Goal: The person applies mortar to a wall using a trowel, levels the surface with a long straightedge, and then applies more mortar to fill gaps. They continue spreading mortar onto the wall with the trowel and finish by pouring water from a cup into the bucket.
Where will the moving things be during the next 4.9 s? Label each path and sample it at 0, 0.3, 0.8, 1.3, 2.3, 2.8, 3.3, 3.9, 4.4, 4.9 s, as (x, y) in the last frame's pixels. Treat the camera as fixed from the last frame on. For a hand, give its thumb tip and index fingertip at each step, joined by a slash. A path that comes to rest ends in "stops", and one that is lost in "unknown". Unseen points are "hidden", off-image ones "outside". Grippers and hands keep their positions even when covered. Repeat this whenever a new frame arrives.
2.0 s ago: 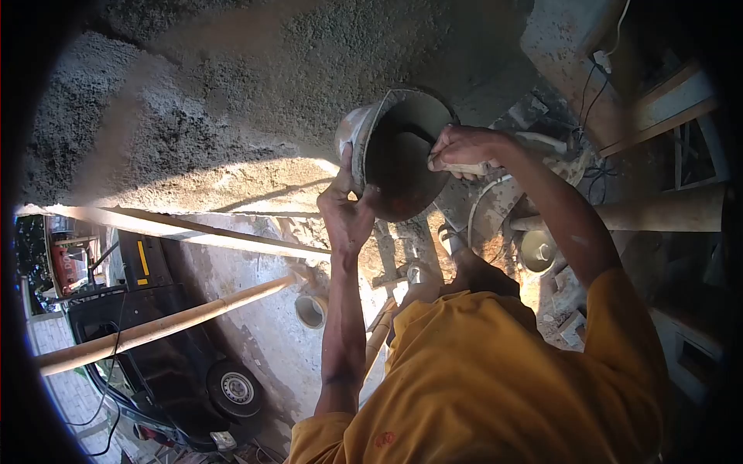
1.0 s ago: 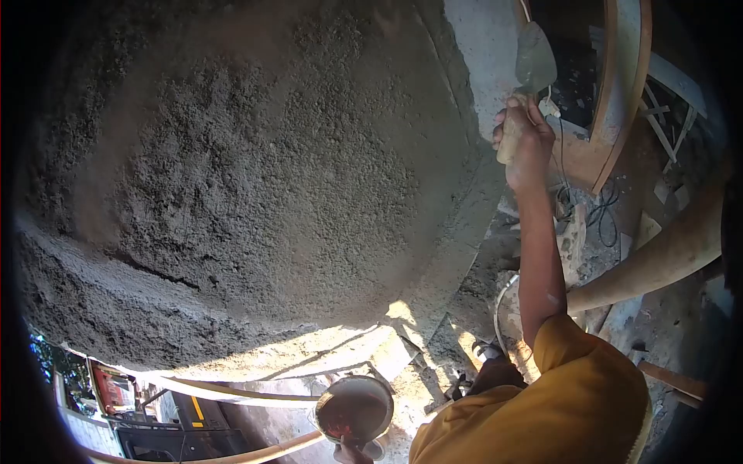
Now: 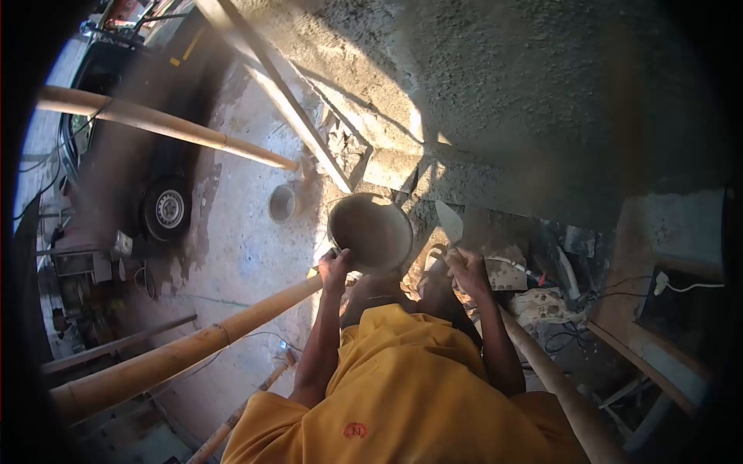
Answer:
mortar-stained orange bucket: (369, 233) (383, 229) (343, 230) (337, 225) stops
steel trowel with wooden handle: (453, 234) (380, 243) (410, 273) (415, 228) (452, 183) (418, 193) (434, 195) (473, 208) (501, 202) (503, 195)
left hand: (347, 248)/(350, 254) (349, 242)/(351, 246) (331, 236)/(330, 240) (345, 254)/(349, 257) (377, 269)/(366, 271) (379, 268)/(370, 269) (380, 267)/(369, 269) (382, 262)/(371, 263) stops
right hand: (448, 258)/(448, 259) (390, 262)/(394, 265) (421, 298)/(423, 303) (419, 252)/(424, 250) (447, 198)/(452, 192) (427, 204)/(425, 198) (441, 207)/(441, 202) (471, 223)/(475, 217) (491, 214)/(495, 210) (495, 206)/(500, 203)

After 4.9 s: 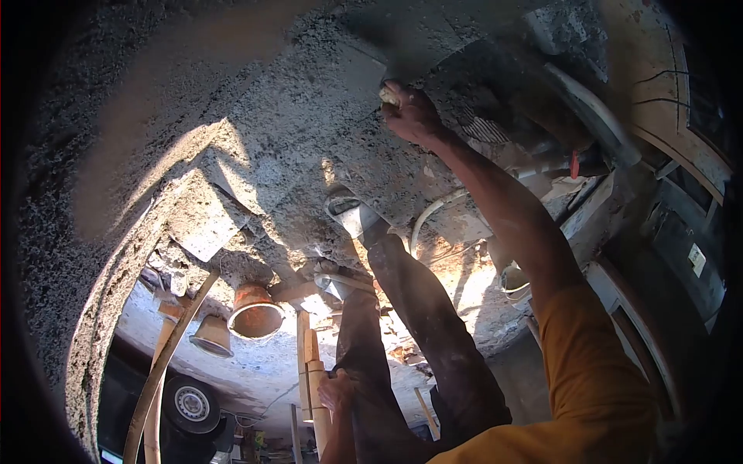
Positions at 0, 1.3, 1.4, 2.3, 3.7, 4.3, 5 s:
steel trowel with wooden handle: (378, 70) (299, 216) (308, 175) (323, 145) (269, 420) (269, 420) hidden
left hand: (339, 373)/(328, 378) (332, 381)/(327, 385) (332, 380)/(327, 384) (329, 378)/(323, 379) outside unknown
right hand: (386, 106)/(387, 84) (324, 240)/(312, 225) (325, 220)/(318, 199) (334, 202)/(336, 179) unknown

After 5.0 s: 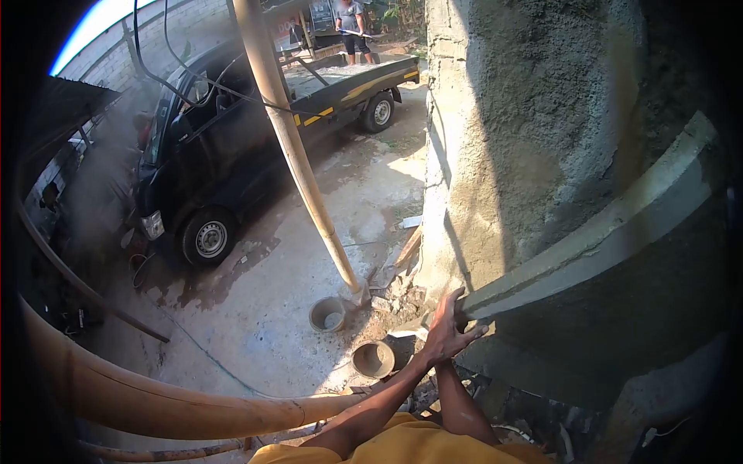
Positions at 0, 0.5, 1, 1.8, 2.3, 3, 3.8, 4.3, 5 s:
long metal straightedge: (592, 244) (576, 325) (600, 368) (681, 182) (658, 242) (655, 261) (638, 264) (627, 278) (622, 283)
left hand: (479, 323)/(458, 292) (410, 340)/(420, 349) (429, 328)/(444, 325) (625, 136)/(606, 129) (591, 203)/(571, 190) (610, 227)/(606, 199) (586, 216)/(564, 215) (571, 230)/(554, 227) (549, 235)/(538, 226)
right hand: (435, 320)/(449, 319) (513, 329)/(519, 327) (625, 345)/(623, 344) unknown

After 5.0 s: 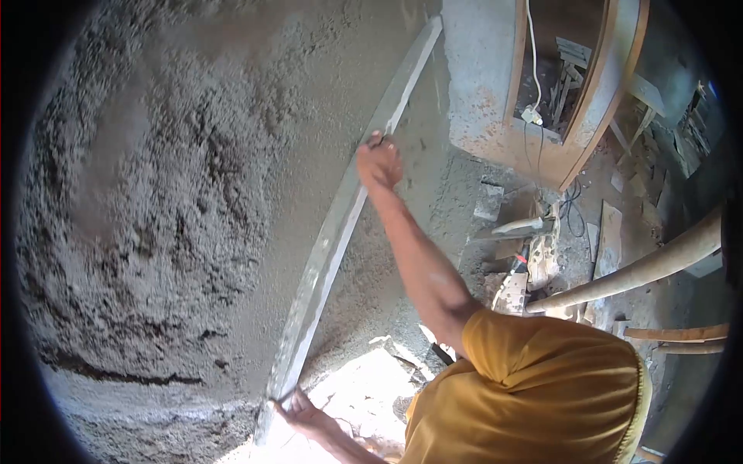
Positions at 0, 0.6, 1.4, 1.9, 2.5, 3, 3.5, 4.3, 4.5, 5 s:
long metal straightedge: (342, 218) (357, 234) (361, 246) (375, 243) (372, 268) (379, 280) (386, 287) (387, 299) (394, 302) (395, 293)
left hand: (284, 402)/(273, 399) (292, 380)/(288, 382) (298, 397)/(293, 393) (319, 379)/(314, 379) (318, 391)/(314, 393) (334, 375)/(336, 377) (355, 366)/(350, 368) (363, 364)/(363, 362) (381, 346)/(375, 349) (376, 351)/(373, 351)
right hand: (373, 138)/(380, 147) (386, 147)/(394, 155) (387, 166)/(396, 171) (399, 174)/(404, 180) (389, 202)/(397, 205) (399, 212)/(401, 216) (408, 218)/(408, 224) (408, 241)/(411, 239) (415, 243)/(414, 246) (414, 232)/(412, 234)

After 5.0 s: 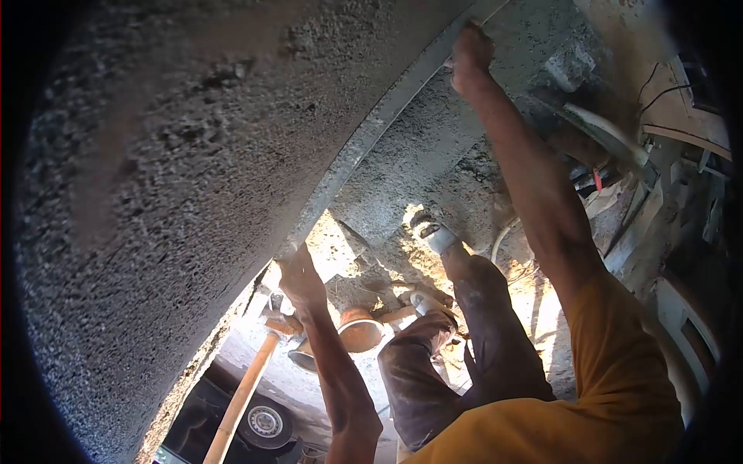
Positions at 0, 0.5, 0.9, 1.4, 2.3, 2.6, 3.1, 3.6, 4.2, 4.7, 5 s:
long metal straightedge: (371, 130) (336, 84) hidden (156, 441) (146, 450) (125, 451) (133, 396) (294, 333) stops
left hand: (303, 254)/(298, 247) (170, 408)/(174, 375) unknown

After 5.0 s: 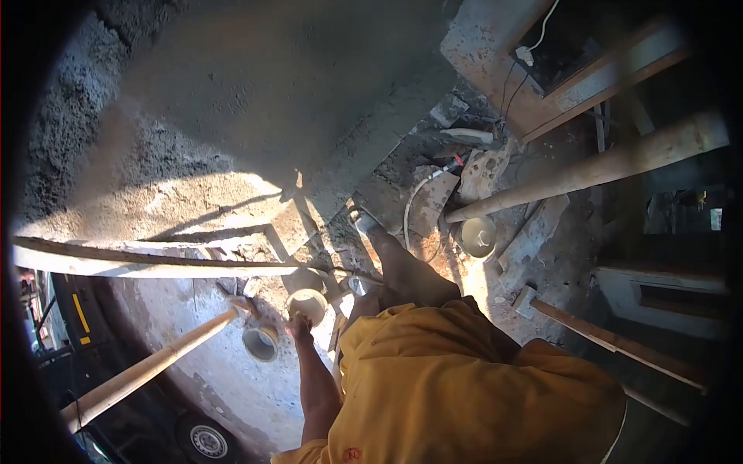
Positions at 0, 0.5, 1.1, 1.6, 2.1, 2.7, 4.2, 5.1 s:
mortar-stained orange bucket: (306, 307) (306, 307) (307, 311) (309, 292) (333, 268) (338, 258) (345, 244) (335, 246)
steel trowel with wooden handle: (325, 280) (325, 280) (325, 275) (332, 240) (334, 194) (326, 186) (354, 168) (413, 207)
left hand: (298, 311)/(301, 313) (325, 316)/(329, 316) (316, 321)/(316, 324) (315, 308)/(314, 311) (339, 288)/(339, 290) (351, 278)/(347, 279) (352, 266)/(350, 268) (336, 267)/(333, 271)
right hand: (453, 296)/(454, 301) (419, 245)/(420, 248) (337, 277)/(335, 270) (344, 242)/(345, 235) (344, 196)/(345, 191) (328, 187)/(331, 189) (358, 169)/(363, 171) (425, 216)/(427, 219)

